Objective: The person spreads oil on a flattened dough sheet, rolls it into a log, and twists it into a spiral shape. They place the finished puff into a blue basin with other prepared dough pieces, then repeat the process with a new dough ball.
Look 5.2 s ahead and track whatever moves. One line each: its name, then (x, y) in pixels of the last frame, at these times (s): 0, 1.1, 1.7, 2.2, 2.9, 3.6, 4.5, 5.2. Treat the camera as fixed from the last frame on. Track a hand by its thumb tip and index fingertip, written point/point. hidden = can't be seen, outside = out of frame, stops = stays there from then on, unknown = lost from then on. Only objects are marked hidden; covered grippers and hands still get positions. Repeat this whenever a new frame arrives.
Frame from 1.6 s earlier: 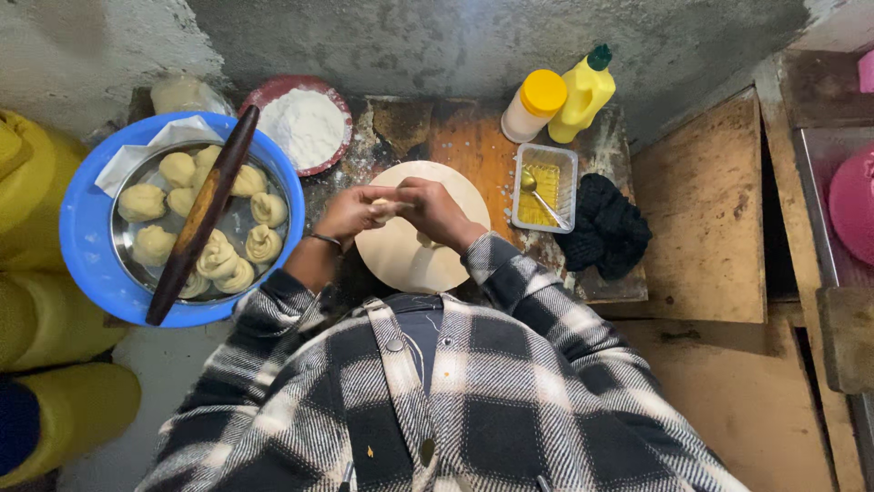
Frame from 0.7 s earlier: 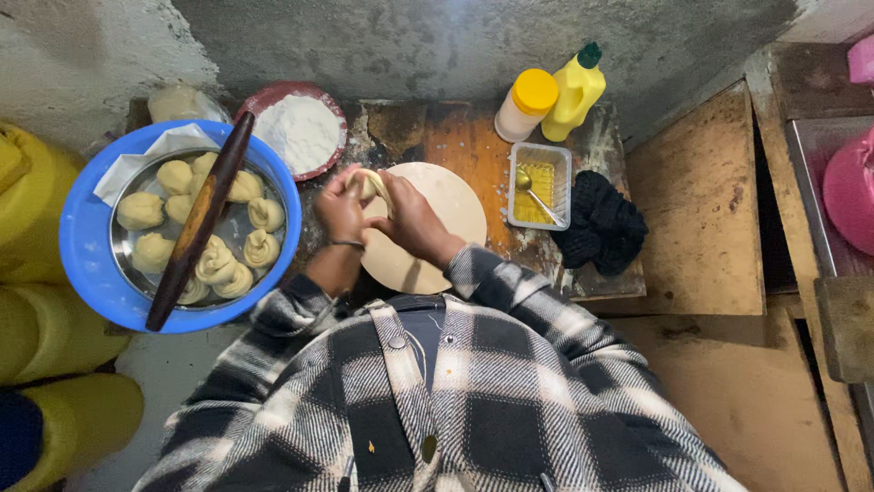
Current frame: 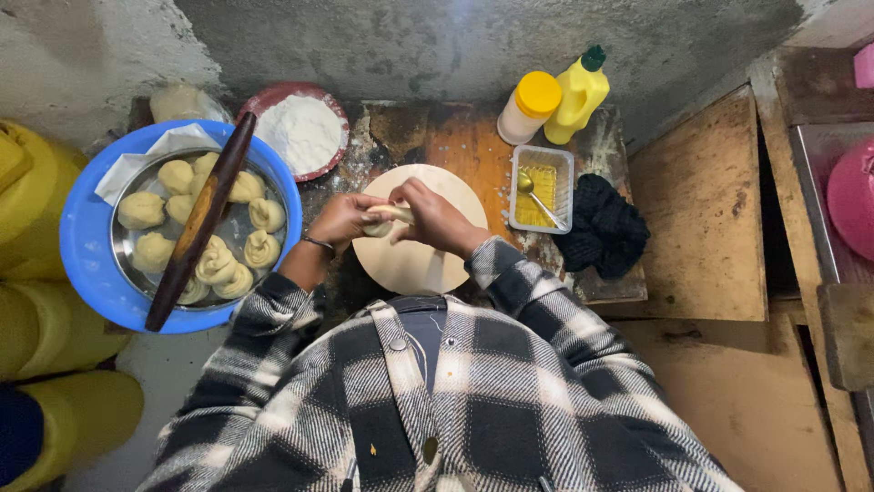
twisted dough spiral: (384, 219) (381, 215) (369, 188) (380, 195) (379, 212) (374, 196) (369, 188) (390, 219)
left hand: (384, 213)/(390, 209) (384, 201)/(393, 196) (371, 178)/(374, 172) (383, 186)/(384, 187) (384, 200)/(392, 199) (366, 189)/(379, 187) (371, 172)/(373, 167) (391, 201)/(398, 208)
right hand: (391, 234)/(390, 199) (395, 216)/(392, 199) (398, 198)/(398, 183) (392, 215)/(391, 183) (407, 211)/(407, 194) (379, 217)/(386, 180) (391, 197)/(394, 182) (398, 232)/(393, 196)

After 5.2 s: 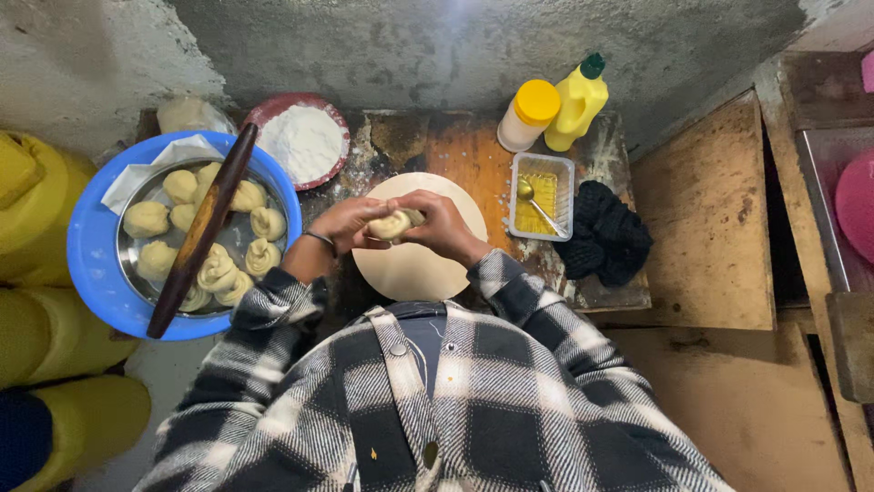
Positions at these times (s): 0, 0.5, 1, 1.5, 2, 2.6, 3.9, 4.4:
twisted dough spiral: (389, 224) (372, 217) (376, 204) (379, 228) (361, 223) (365, 218) (351, 220) (320, 230)
left hand: (390, 207)/(398, 214) (372, 204)/(378, 206) (374, 189)/(375, 192) (389, 215)/(396, 211) (368, 206)/(373, 201) (374, 204)/(370, 199) (352, 222)/(336, 214) (325, 226)/(298, 216)
right hand: (397, 237)/(392, 201) (414, 202)/(411, 189) (381, 224)/(391, 185) (395, 238)/(388, 208) (398, 217)/(393, 209) (380, 224)/(378, 219) (353, 220)/(353, 209) (333, 227)/(332, 219)

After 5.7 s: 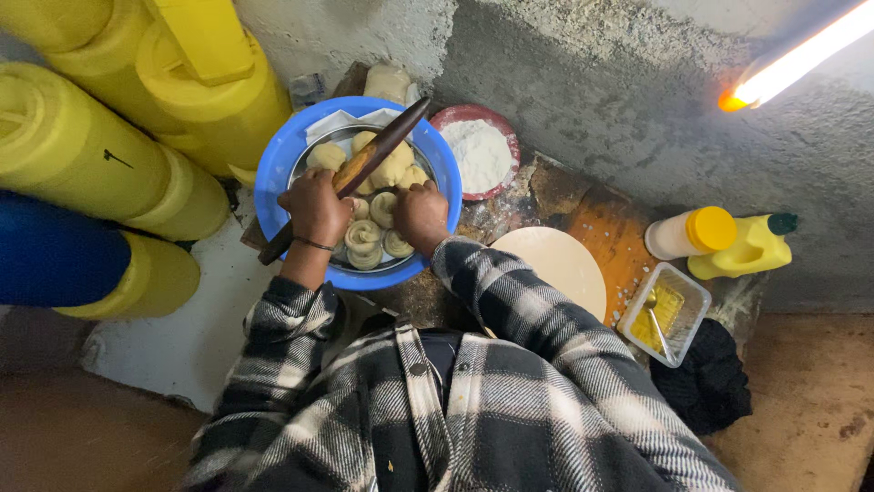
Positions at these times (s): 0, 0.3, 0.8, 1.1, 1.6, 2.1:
dark wooden rolling pin: (347, 179) (339, 182) (346, 178) (370, 170) (411, 178) (409, 178)
round dough ball: (412, 178) (412, 178) (421, 157) (426, 144) (486, 153) (476, 166)
left hand: (354, 204)/(332, 177) (348, 203)/(326, 176) (353, 202)/(330, 177) (378, 193)/(354, 166) (411, 201)/(398, 173) (414, 200)/(397, 171)
right hand: (399, 208)/(401, 200) (400, 188)/(402, 179) (390, 167)/(378, 149) (414, 155)/(422, 137) (483, 154)/(497, 145) (469, 164)/(490, 159)

